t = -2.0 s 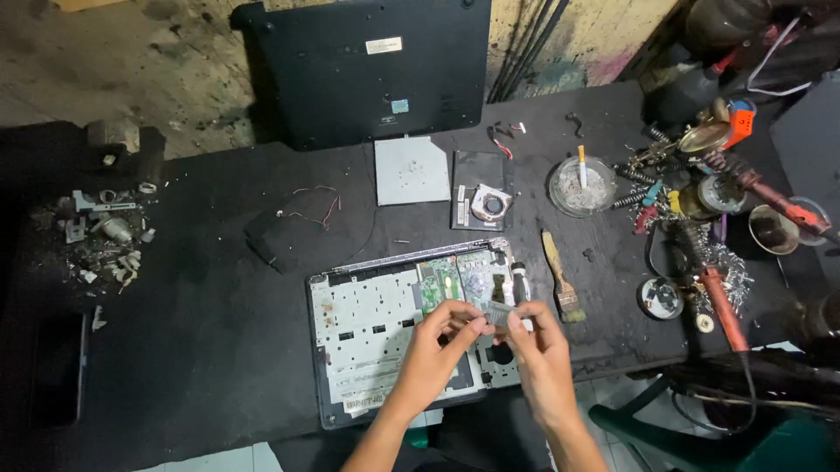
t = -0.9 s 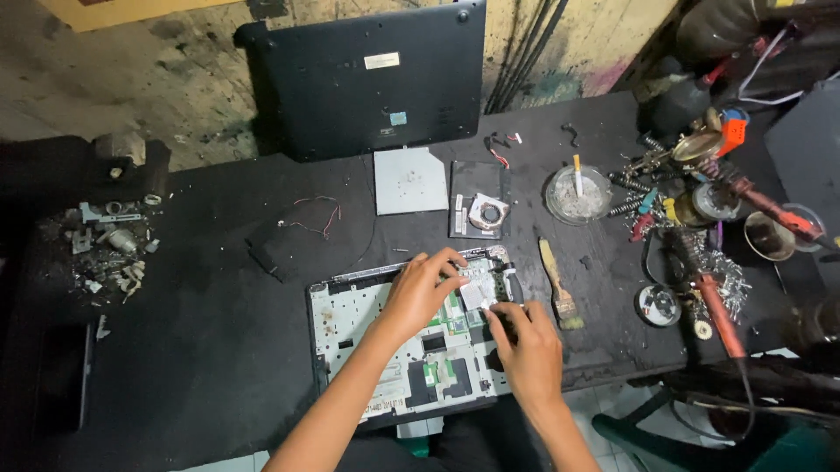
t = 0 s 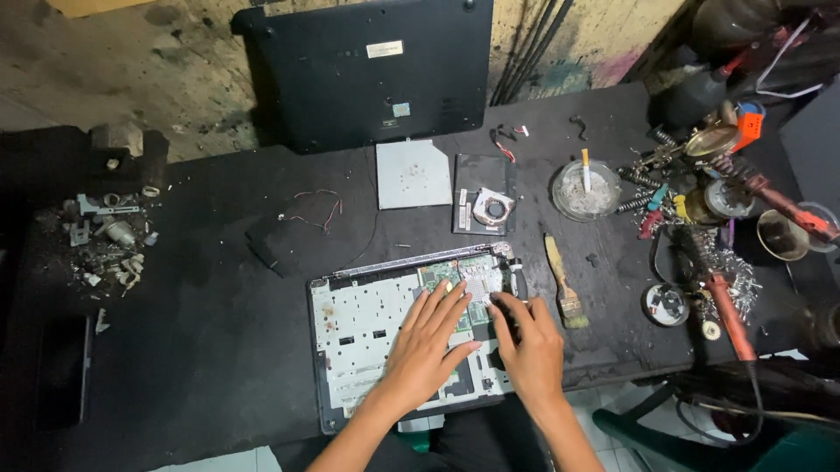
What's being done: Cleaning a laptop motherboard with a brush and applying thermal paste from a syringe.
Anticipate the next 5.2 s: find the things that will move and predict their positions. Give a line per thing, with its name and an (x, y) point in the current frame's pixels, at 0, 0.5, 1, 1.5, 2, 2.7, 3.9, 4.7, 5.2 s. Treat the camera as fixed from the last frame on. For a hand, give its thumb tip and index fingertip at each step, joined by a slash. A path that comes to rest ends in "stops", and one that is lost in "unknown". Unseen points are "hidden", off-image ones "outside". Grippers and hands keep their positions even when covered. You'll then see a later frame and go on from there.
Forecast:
black and white screwdriver: (516, 282) (516, 282) (516, 282) (516, 282) (516, 282) (516, 282) (516, 282) (566, 361) (582, 356)
left hand: (480, 344)/(471, 292) (479, 343)/(472, 295) (479, 342)/(473, 294) (479, 344)/(474, 294) (480, 344)/(473, 295) (480, 344)/(472, 297) (476, 340)/(478, 304) (412, 171)/(411, 171) (429, 157)/(430, 160)
right hand: (494, 313)/(497, 293) (492, 316)/(492, 291) (492, 317)/(492, 293) (497, 315)/(495, 293) (496, 315)/(496, 296) (496, 314)/(496, 295) (505, 311)/(498, 293) (545, 388)/(604, 348) (545, 372)/(613, 332)

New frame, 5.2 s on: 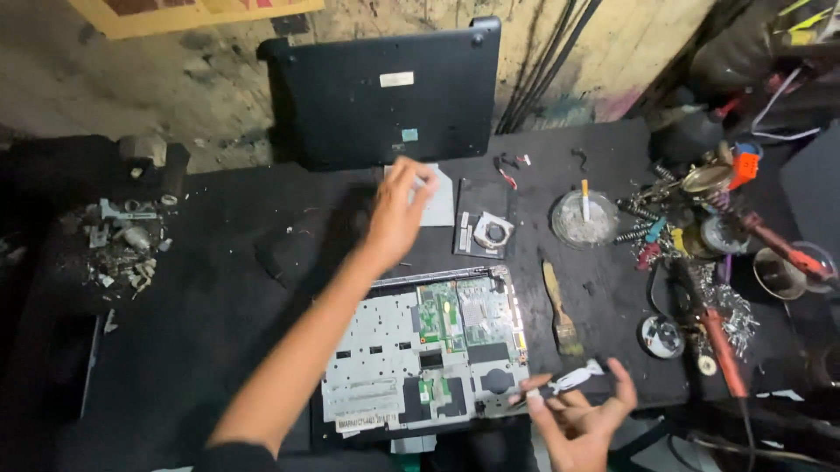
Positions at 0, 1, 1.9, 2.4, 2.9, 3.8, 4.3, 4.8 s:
black and white screwdriver: (567, 382) (571, 406) (533, 333) (520, 330) (541, 321) (545, 313) stops
left hand: (433, 182)/(434, 184) (472, 370)/(481, 377) (479, 367)/(476, 321) stops
right hand: (537, 397)/(606, 361) (527, 387)/(638, 409) (512, 337)/(553, 324) (502, 335)/(531, 322) (516, 330)/(576, 308) (520, 317)/(574, 302) stops

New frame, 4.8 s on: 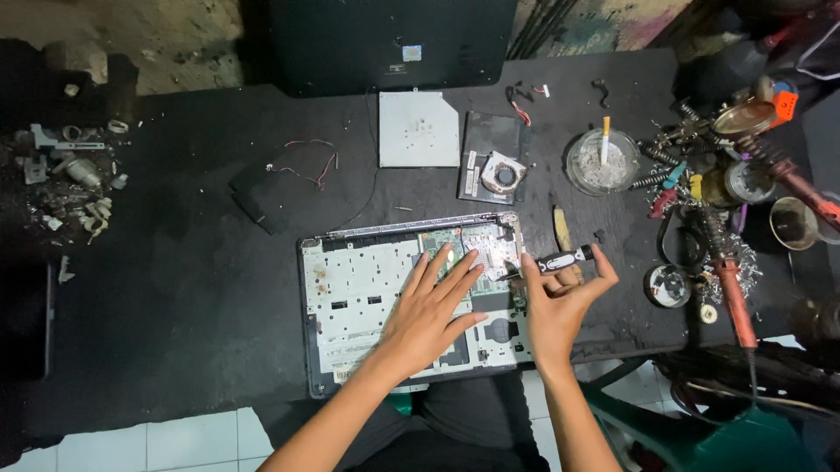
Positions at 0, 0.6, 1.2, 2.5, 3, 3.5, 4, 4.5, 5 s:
black and white screwdriver: (558, 261) (524, 288) (530, 277) (524, 278) (520, 277) (519, 281) (522, 282) (526, 278) (518, 278)
right hand: (531, 262)/(589, 247) (496, 284)/(547, 283) (500, 287)/(555, 271) (510, 289)/(540, 264) (504, 291)/(539, 264) (516, 294)/(532, 282) (498, 294)/(539, 267) (507, 287)/(542, 267) (508, 295)/(532, 274)

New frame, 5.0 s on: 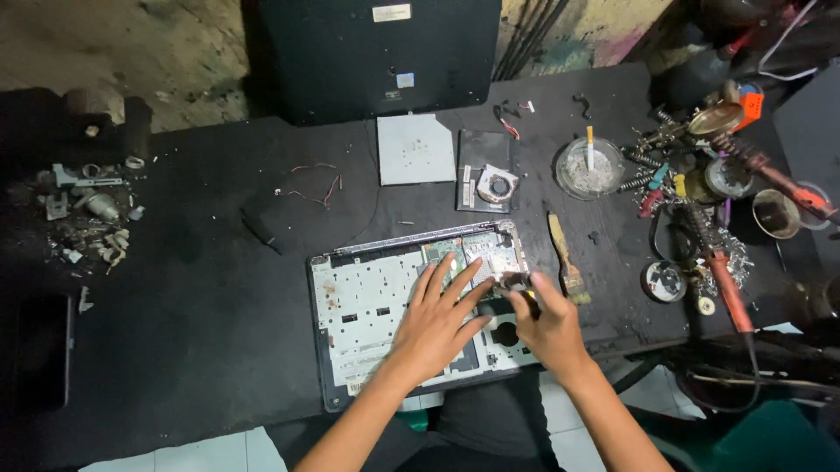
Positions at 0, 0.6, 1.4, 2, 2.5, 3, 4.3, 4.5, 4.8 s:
black and white screwdriver: (517, 281) (521, 284) (514, 278) (526, 281) (519, 282) (530, 182) (578, 255) (591, 300) (591, 312)
left hand: (491, 319)/(492, 284) (490, 319)/(492, 284) (490, 317)/(490, 281) (491, 316)/(493, 279) (491, 317)/(491, 281) (489, 317)/(488, 283) (468, 305)/(472, 290) (488, 339)/(491, 310) (496, 348)/(493, 334)
right hand: (510, 298)/(530, 275) (508, 298)/(536, 282) (507, 293)/(524, 267) (517, 295)/(548, 277) (517, 294)/(536, 279) (497, 192)/(553, 151) (559, 267)/(625, 237) (570, 308)/(643, 277) (567, 319)/(646, 291)

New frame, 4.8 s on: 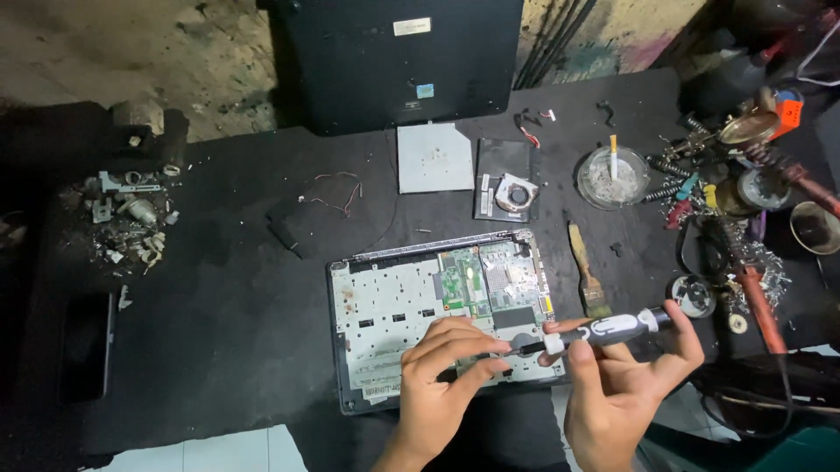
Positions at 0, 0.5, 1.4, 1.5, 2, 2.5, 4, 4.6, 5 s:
black and white screwdriver: (608, 329) (604, 360) (538, 241) (529, 243) (517, 246) (509, 249) stops
left hand: (509, 362)/(506, 348) (504, 360)/(503, 350) (517, 351)/(508, 303) (518, 350)/(508, 304) (516, 348)/(505, 309) (514, 345)/(504, 312) (513, 347)/(506, 326) stops
right hand: (583, 336)/(667, 310) (570, 359)/(665, 361) (517, 253)/(557, 225) (511, 255)/(547, 229) (501, 262)/(530, 234) (492, 266)/(522, 240) (499, 267)/(530, 238) (501, 266)/(530, 233) (491, 272)/(526, 240)

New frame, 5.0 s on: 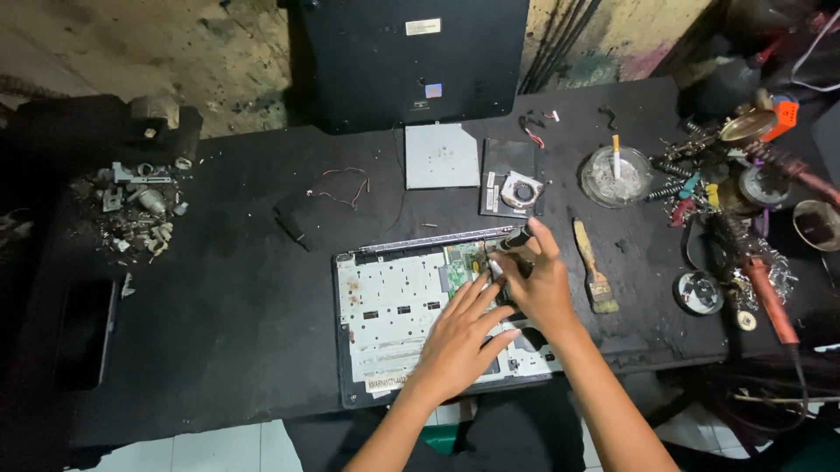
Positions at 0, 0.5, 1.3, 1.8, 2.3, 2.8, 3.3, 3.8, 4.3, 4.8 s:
black and white screwdriver: (516, 240) (516, 242) (511, 238) (516, 234) (510, 234) (506, 226) (576, 229) (566, 230) stops
wooden-handled paintbrush: (592, 269) (592, 269) (592, 269) (592, 269) (592, 269) (592, 269) (591, 260) (590, 252) (549, 260) (517, 249)
left hand: (518, 332)/(515, 312) (518, 334)/(517, 312) (516, 333)/(515, 311) (520, 334)/(513, 314) (517, 332)/(516, 311) (517, 331)/(516, 312) (519, 331)/(524, 307) (512, 321)/(525, 302) (419, 333)/(421, 295) (424, 336)/(425, 296)
right hand: (496, 260)/(532, 222) (501, 256)/(533, 223) (506, 252)/(524, 219) (502, 254)/(527, 219) (505, 259)/(521, 224) (504, 258)/(518, 222) (565, 271)/(572, 213) (584, 266)/(612, 278) (544, 272)/(538, 265) (510, 261)/(513, 256)

